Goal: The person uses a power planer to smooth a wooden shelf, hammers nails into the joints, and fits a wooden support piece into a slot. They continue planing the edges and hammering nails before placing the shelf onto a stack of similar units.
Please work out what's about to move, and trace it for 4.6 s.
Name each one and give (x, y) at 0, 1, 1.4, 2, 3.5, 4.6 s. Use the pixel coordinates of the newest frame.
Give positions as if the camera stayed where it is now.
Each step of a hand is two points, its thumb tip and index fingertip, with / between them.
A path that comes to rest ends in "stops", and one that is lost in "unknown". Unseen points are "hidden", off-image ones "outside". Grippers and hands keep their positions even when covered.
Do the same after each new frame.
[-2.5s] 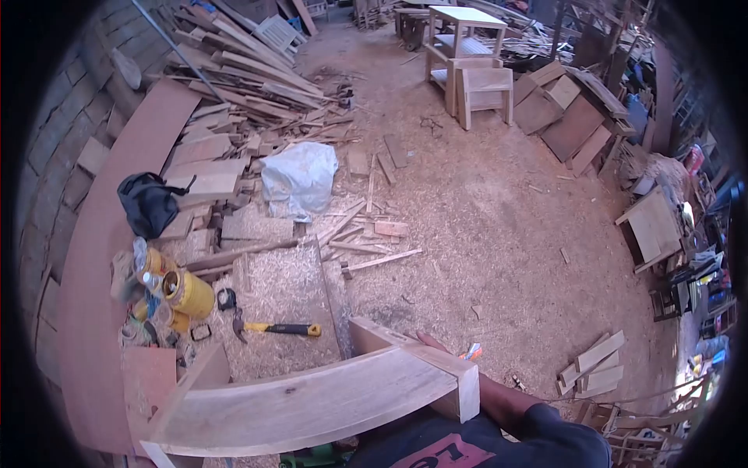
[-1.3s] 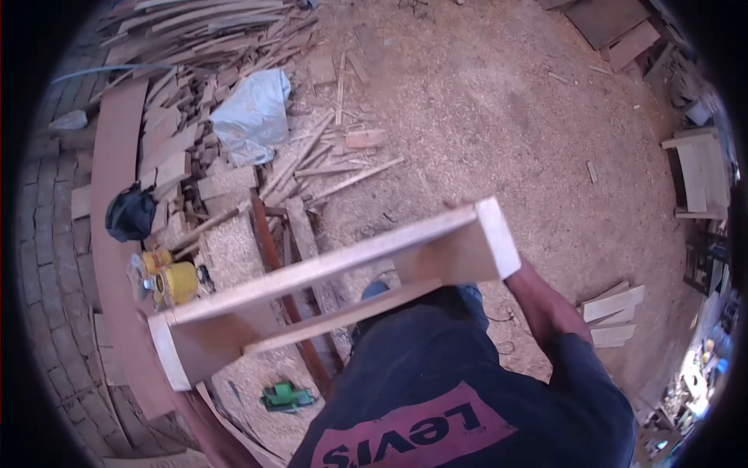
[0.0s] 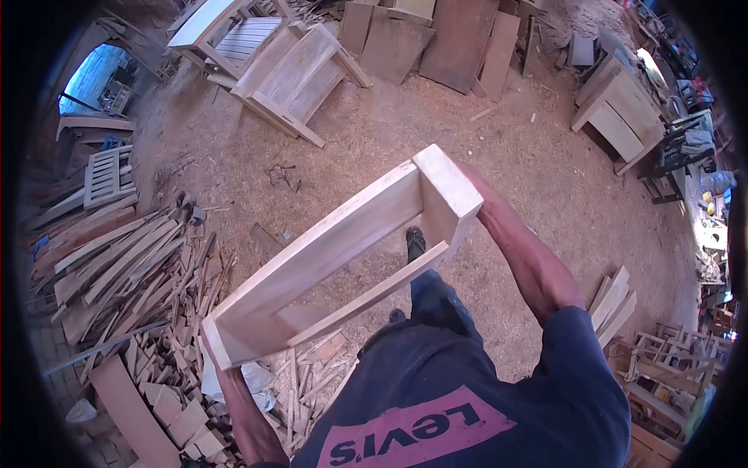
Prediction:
wooden shelf unit with curved panels: (333, 252) (353, 121) (350, 109) (328, 103) (310, 84) (310, 84)
left hand: (194, 308)/(218, 295) (241, 126)/(260, 126) (260, 117)/(278, 117) (267, 113)/(269, 122) (391, 123)/(384, 133) (610, 105)/(604, 106)
right hand: (437, 150)/(422, 157) (361, 20)/(358, 33) (352, 27)/(351, 38) (339, 30)/(345, 34) (546, 189)/(545, 200) (608, 218)/(596, 228)

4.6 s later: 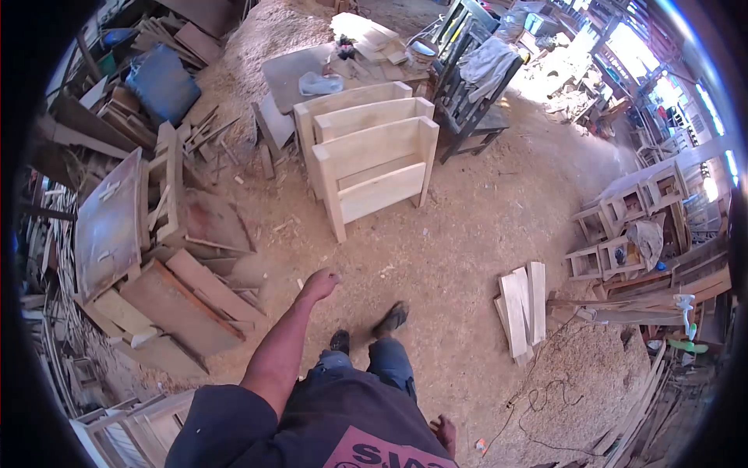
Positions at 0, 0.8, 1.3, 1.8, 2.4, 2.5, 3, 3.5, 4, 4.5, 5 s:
wooden shelf unit with curved panels: (376, 171) (374, 172) (378, 184) (395, 222) (398, 234) (399, 234) (395, 234) (393, 261) (431, 302) (480, 368) (487, 446)
left hand: (340, 277)/(334, 278) (330, 158)/(314, 150) (338, 156)/(324, 146) (359, 189)/(339, 201) (384, 184)/(371, 194) (386, 183)/(373, 195) (384, 181)/(374, 198) (414, 203)/(389, 210) (483, 292)/(460, 271) (540, 385)/(532, 363) outside/(530, 462)
right hand: (441, 413)/(438, 416) (476, 176)/(477, 180) (433, 127)/(443, 124) (439, 159)/(447, 158) (448, 168)/(456, 161) (447, 166)/(455, 160) (455, 174)/(463, 168) (506, 260)/(518, 253) (511, 413)/(519, 413) outside outside

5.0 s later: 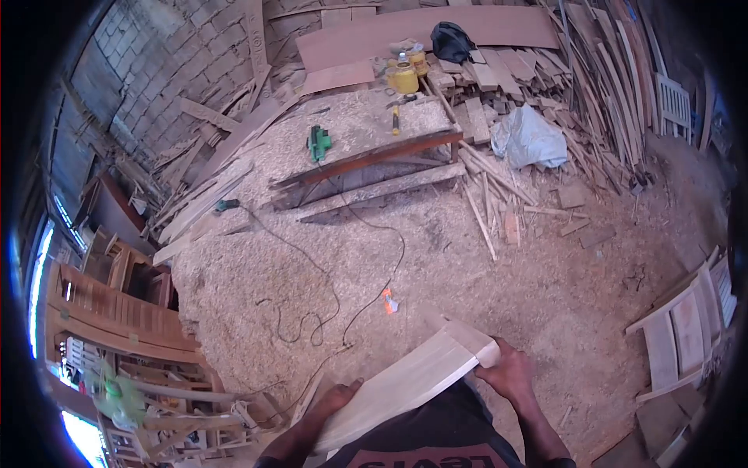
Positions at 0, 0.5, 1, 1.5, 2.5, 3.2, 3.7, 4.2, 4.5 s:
wooden shelf unit with curved panels: (397, 380) (395, 232) (407, 108) (398, 84) (388, 121) (391, 133) (407, 148) (398, 147) (390, 134)
green power planer: (318, 143) (318, 143) (318, 143) (318, 143) (318, 143) (320, 148) (297, 167) (268, 190) (263, 192)
left hand: (362, 380)/(353, 396) (369, 244)/(358, 265) (377, 106)/(366, 127) (383, 79)/(370, 92) (348, 128)/(334, 129) (318, 129)/(307, 130) (285, 131)/(283, 137) (264, 151)/(253, 153) (343, 106)/(336, 114)
right hand: (476, 372)/(490, 340) (457, 201)/(473, 185) (466, 110)/(485, 105) (453, 95)/(466, 90) (444, 138)/(454, 139) (435, 100)/(438, 110) (441, 119)/(446, 123) (439, 115)/(449, 118) (429, 110)/(438, 112)

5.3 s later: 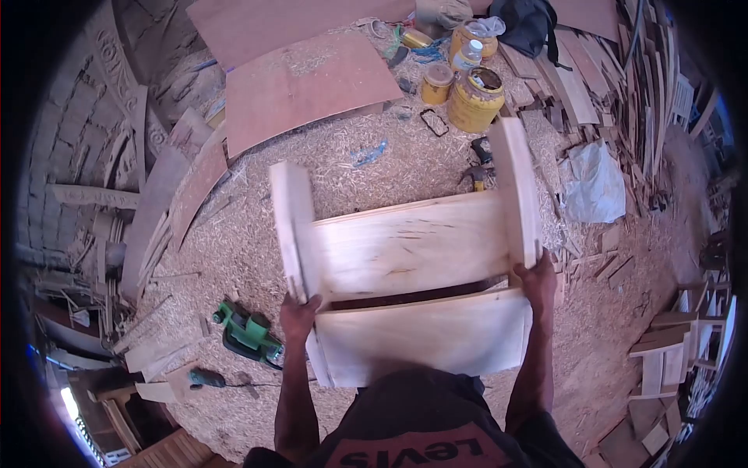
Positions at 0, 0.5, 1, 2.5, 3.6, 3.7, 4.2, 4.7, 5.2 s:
wooden shelf unit with curved panels: (411, 292) (346, 270) (346, 248) (367, 250) (366, 279) stops
small reddish plywood sheet: (310, 85) (310, 85) (308, 79) (315, 75) (317, 104) stops
claw hammer with yellow and black handle: (478, 180) (478, 180) (478, 180) (478, 180) (519, 240) (528, 274) (530, 322) (551, 272) (493, 276)
thin metal nail: hidden hidden hidden hidden (451, 259) (463, 283) (447, 254) stops
left hand: (319, 298)/(303, 292) (251, 282)/(242, 280) (295, 118)/(294, 115) (335, 91)/(333, 86) (436, 276)/(440, 264) (447, 283)/(454, 273) (433, 266)/(437, 255) stops
right hand: (519, 266)/(536, 251) (432, 224)/(453, 215) (431, 213)/(454, 217) (428, 213)/(451, 219) (511, 260)/(521, 244) (516, 292)/(517, 280) (525, 339)/(527, 327) (543, 303)/(561, 270) (498, 294)/(500, 270)

